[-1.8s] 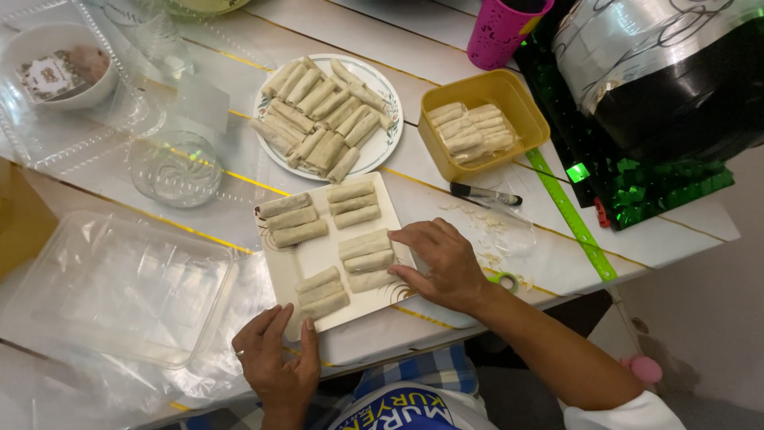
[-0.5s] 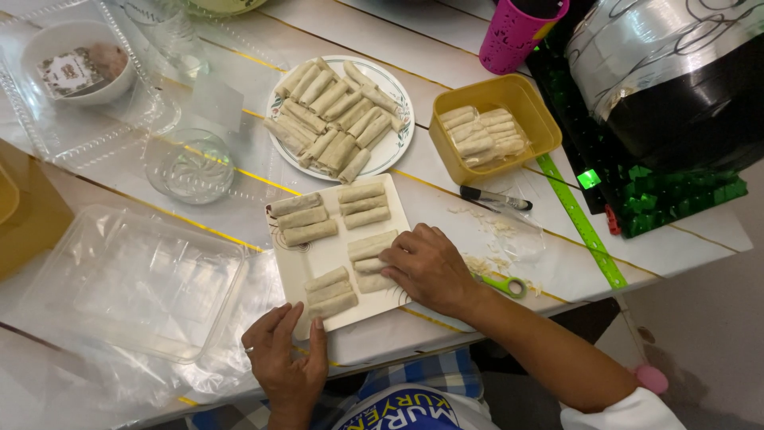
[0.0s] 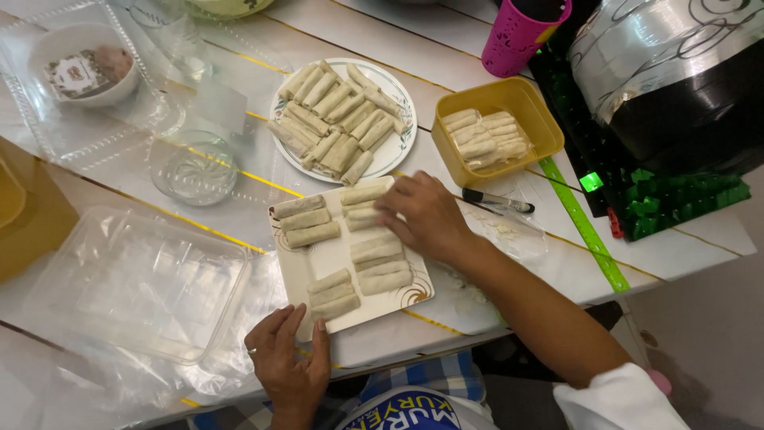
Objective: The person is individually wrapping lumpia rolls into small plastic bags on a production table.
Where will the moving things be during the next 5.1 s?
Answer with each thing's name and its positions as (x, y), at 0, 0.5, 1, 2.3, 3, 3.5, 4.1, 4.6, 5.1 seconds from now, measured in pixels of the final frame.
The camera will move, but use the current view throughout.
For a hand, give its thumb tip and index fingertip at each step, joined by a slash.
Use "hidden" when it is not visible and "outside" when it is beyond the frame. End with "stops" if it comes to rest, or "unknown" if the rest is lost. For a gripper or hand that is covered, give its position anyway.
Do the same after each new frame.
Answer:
right hand: (377, 216)/(380, 207) (382, 211)/(381, 183) (411, 201)/(409, 180) (362, 199)/(365, 195) (439, 211)/(426, 202) (381, 216)/(379, 202) (380, 215)/(386, 216) (387, 192)/(389, 189) (382, 209)/(382, 212)

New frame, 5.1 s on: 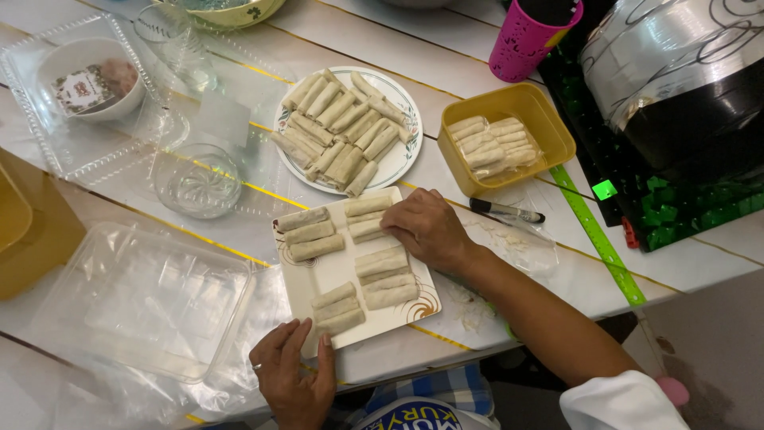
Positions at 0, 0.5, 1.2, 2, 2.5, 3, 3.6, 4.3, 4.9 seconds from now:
right hand: (386, 224)/(387, 227) (386, 225)/(387, 213) (415, 156)/(409, 132) (419, 130)/(414, 110) (396, 108)/(390, 93) (362, 93)/(351, 80) (356, 105)/(348, 102) (357, 105)/(343, 110) (280, 154)/(295, 146)

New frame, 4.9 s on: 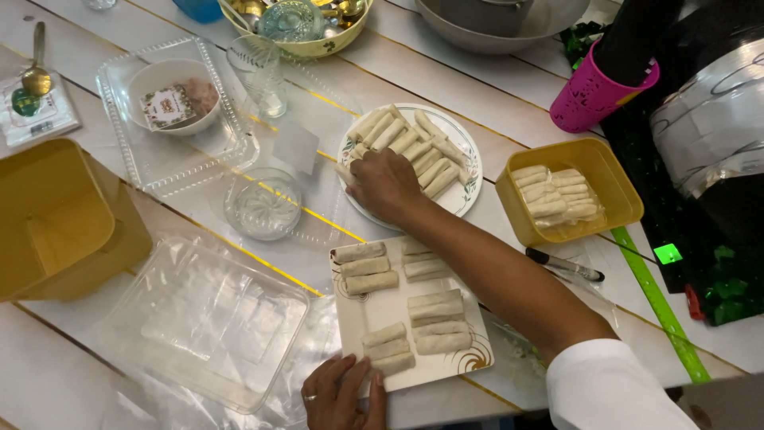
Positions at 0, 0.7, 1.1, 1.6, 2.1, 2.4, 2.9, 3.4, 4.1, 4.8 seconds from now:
lumpia roll: (347, 177) (405, 237) (435, 335) (453, 334) (453, 334) (457, 333) stops
left hand: (375, 368)/(367, 362) (376, 379)/(370, 372) (379, 385)/(371, 376) (405, 390)/(399, 378) (420, 366)/(424, 347) (423, 368)/(432, 342) (421, 368)/(426, 344) (413, 373)/(421, 345) (414, 368)/(417, 341) (423, 361)/(425, 343)
right hand: (349, 188)/(364, 181) (403, 242)/(405, 237) (446, 340)/(456, 340) (478, 345)/(490, 323) (478, 342)/(489, 322) (476, 339)/(483, 322) (493, 341)/(503, 321) (477, 339)/(483, 322) (470, 336)/(475, 320) (482, 339)/(489, 314)

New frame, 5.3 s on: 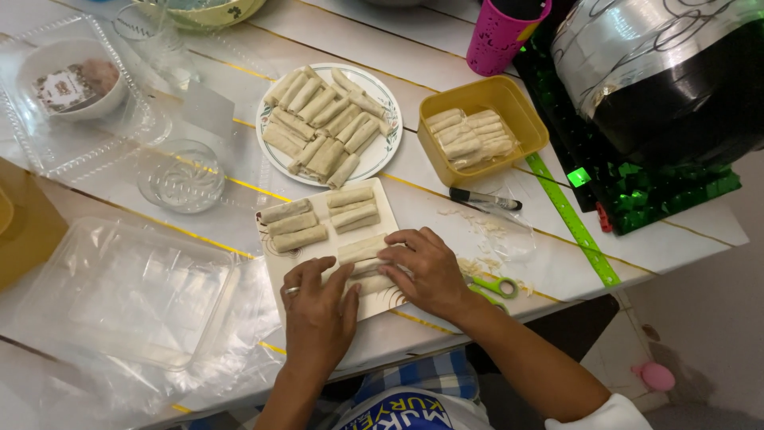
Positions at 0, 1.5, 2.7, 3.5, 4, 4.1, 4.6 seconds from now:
green-handled scissors: (479, 283) (479, 283) (478, 276) (501, 274) (492, 295) stops
lumpia roll: (368, 266) (373, 289) (375, 285) (404, 278) (443, 264) (445, 262) (452, 268)
left hand: (352, 287)/(350, 266) (381, 300)/(380, 279) (383, 294)/(382, 275) (415, 280)/(415, 268) (456, 265)/(457, 256) (459, 263)/(459, 254) (467, 272)/(468, 257)
right hand: (379, 265)/(380, 254) (424, 301)/(422, 282) (504, 303)/(505, 278) (524, 312)/(509, 278) (504, 338)/(491, 296) stops

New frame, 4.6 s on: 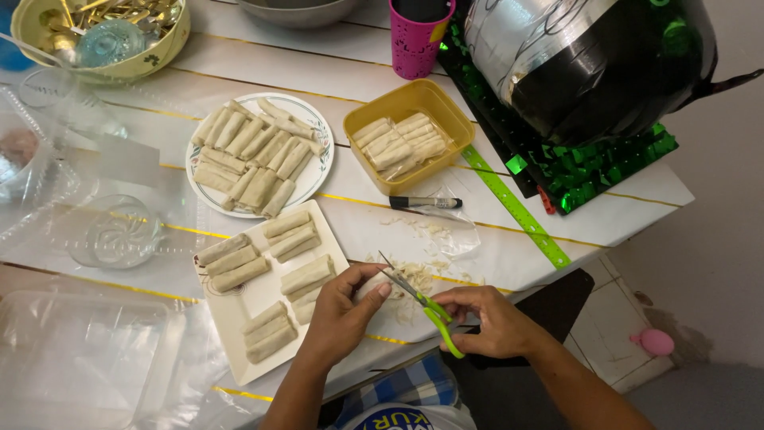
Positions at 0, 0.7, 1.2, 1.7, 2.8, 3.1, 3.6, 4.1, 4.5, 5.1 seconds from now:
green-handled scissors: (426, 302) (428, 305) (434, 302) (429, 287) (424, 287) (424, 288) (422, 286) (427, 283) (421, 281) (419, 277)
lumpia roll: (374, 284) (378, 286) (377, 285) (336, 289) (306, 292) stops
left hand: (387, 287)/(390, 270) (393, 288)/(396, 280) (388, 288)/(393, 277) (348, 290)/(350, 277) (300, 315)/(286, 282) (275, 317)/(275, 302) (277, 304)/(286, 294) (249, 308)/(252, 285) (249, 312)/(252, 291) (264, 308)/(267, 291)
right hand: (441, 346)/(426, 305) (444, 341)/(428, 305) (450, 332)/(430, 305) (452, 322)/(442, 285) (446, 324)/(439, 286) (448, 324)/(439, 286) (447, 322)/(438, 284) (448, 319)/(442, 280) (442, 315)/(438, 278) (448, 305)/(444, 271)

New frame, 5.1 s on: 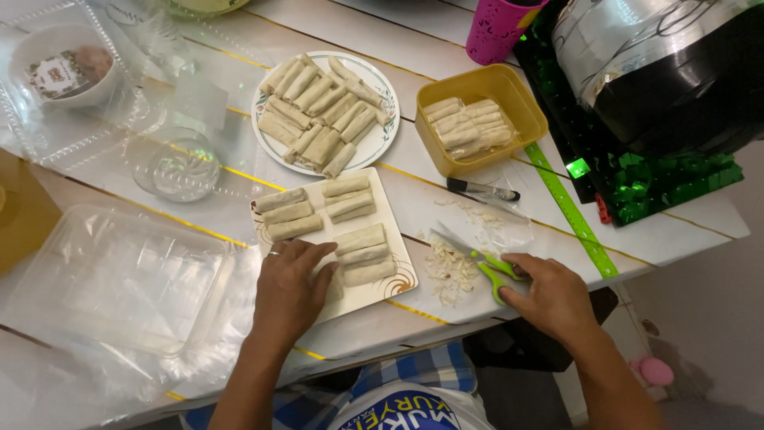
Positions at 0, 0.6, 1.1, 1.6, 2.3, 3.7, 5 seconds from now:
lumpia roll: (363, 254) (363, 254) (363, 254) (363, 254) (356, 255) (367, 256) (373, 272)
left hand: (329, 262)/(333, 246) (305, 259)/(306, 242) (303, 269)/(299, 247) (365, 321)/(366, 302) (343, 325)/(341, 307) (349, 266)/(352, 255) (371, 288)/(365, 271)
right hand: (503, 293)/(504, 258) (509, 283)/(503, 252) (496, 259)/(490, 237) (374, 260)/(372, 238) (370, 256)/(365, 239) (373, 256)/(375, 249) (373, 283)/(365, 266)

